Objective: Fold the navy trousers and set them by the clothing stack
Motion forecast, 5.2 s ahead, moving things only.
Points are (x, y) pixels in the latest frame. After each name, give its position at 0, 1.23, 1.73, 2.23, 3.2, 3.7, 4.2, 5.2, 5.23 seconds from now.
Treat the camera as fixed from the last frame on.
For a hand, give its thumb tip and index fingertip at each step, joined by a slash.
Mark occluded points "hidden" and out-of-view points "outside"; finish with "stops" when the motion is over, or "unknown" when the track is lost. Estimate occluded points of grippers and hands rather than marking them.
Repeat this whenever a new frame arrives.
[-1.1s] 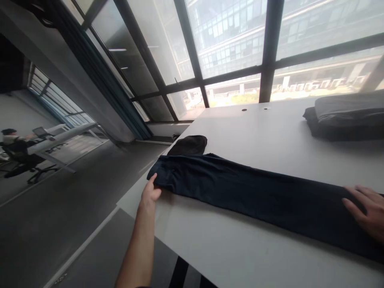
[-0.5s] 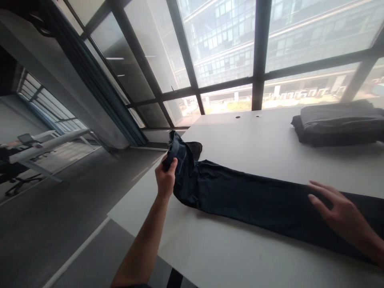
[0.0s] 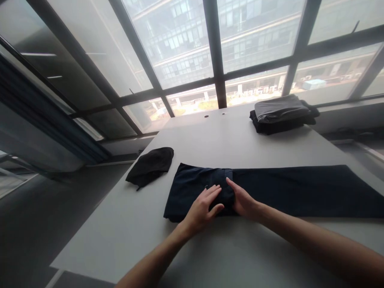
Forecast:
navy trousers: (255, 190) (250, 190) (238, 190) (256, 189) (268, 185) (271, 186) (274, 187) (282, 191) (282, 191)
left hand: (225, 209)/(225, 189) (212, 211)/(225, 196) (212, 196)/(209, 185) (222, 220)/(221, 218) (225, 240)/(224, 216) unknown
right hand: (225, 179)/(215, 182) (220, 186)/(220, 178) (216, 158)/(215, 148) (281, 177)/(279, 170) (338, 169)/(333, 161) (362, 177)/(355, 169) (369, 182)/(359, 174) (255, 173)/(255, 159) (258, 172)/(258, 159)

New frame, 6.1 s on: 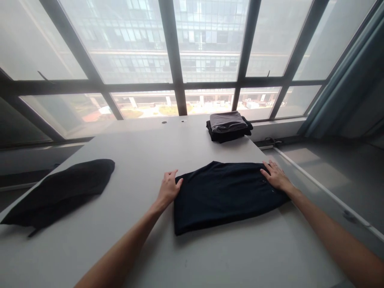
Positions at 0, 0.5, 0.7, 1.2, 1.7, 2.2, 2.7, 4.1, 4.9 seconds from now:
navy trousers: (225, 194) (221, 193) (196, 199) (184, 200) (187, 197) (187, 196) (213, 182) (218, 189) (223, 191)
left hand: (181, 178)/(177, 170) (176, 185)/(176, 173) (150, 187)/(147, 176) (127, 209)/(119, 208) (132, 213)/(133, 211) (137, 193)/(145, 177) (248, 193)/(242, 174) (217, 219)/(219, 195) (216, 188)/(219, 176)
right hand: (262, 169)/(264, 162) (258, 171)/(261, 163) (238, 175)/(243, 167) (182, 191)/(185, 174) (196, 185)/(197, 171) (194, 182)/(196, 172) (226, 164)/(226, 167) (224, 176)/(226, 165) (236, 175)/(238, 180)

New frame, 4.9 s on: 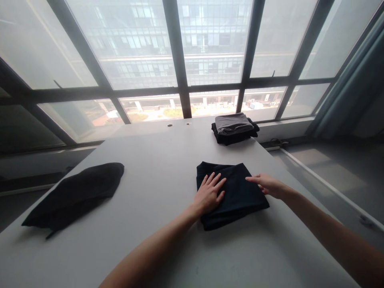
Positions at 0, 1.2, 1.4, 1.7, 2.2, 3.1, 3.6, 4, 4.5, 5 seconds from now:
navy trousers: (232, 194) (226, 196) (227, 194) (227, 191) (241, 162) stops
black trousers: (77, 196) (77, 196) (77, 196) (77, 196) (77, 196) (77, 196) (77, 196) (77, 196) (78, 198) (87, 195)
left hand: (224, 191)/(226, 179) (219, 189)/(223, 181) (204, 179)/(209, 172) (194, 173)/(199, 170) (194, 172)/(200, 172) (202, 176)/(205, 169) (206, 178)/(210, 174) (165, 173)/(169, 169) (118, 186)/(102, 184) (121, 185)/(123, 189)
right hand: (244, 178)/(246, 182) (237, 181)/(238, 169) (213, 198)/(215, 183) (196, 221)/(202, 191) (224, 179)/(222, 165) (199, 182)/(195, 173) (200, 185)/(195, 174) (197, 182)/(196, 174) stops

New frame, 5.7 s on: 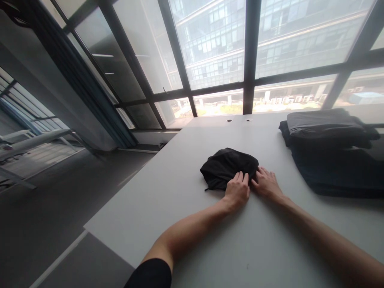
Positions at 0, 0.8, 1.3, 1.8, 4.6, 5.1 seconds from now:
black trousers: (228, 168) (231, 159) (233, 170) (230, 174) (238, 190) (246, 192)
left hand: (249, 185)/(247, 173) (224, 154)/(229, 154) (215, 160)/(224, 162) (212, 170)/(211, 160) (143, 172)/(143, 168) (147, 173)/(143, 170)
right hand: (251, 178)/(251, 172) (249, 176)/(250, 169) (251, 171)/(252, 158) (250, 174)/(245, 171) (340, 184)/(346, 183) (317, 173)/(326, 172)

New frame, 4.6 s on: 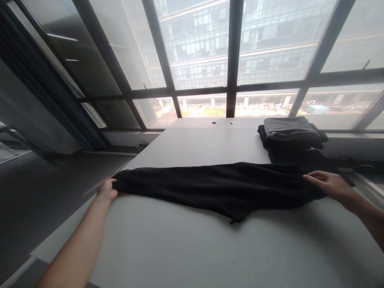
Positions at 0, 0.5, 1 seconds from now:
black trousers: (225, 190) (234, 191) (234, 190)
left hand: (119, 178)/(119, 173) (124, 179)/(119, 176) (135, 174)/(130, 171)
right hand: (304, 178)/(308, 178) (288, 171)/(294, 169) (288, 168)/(292, 166)

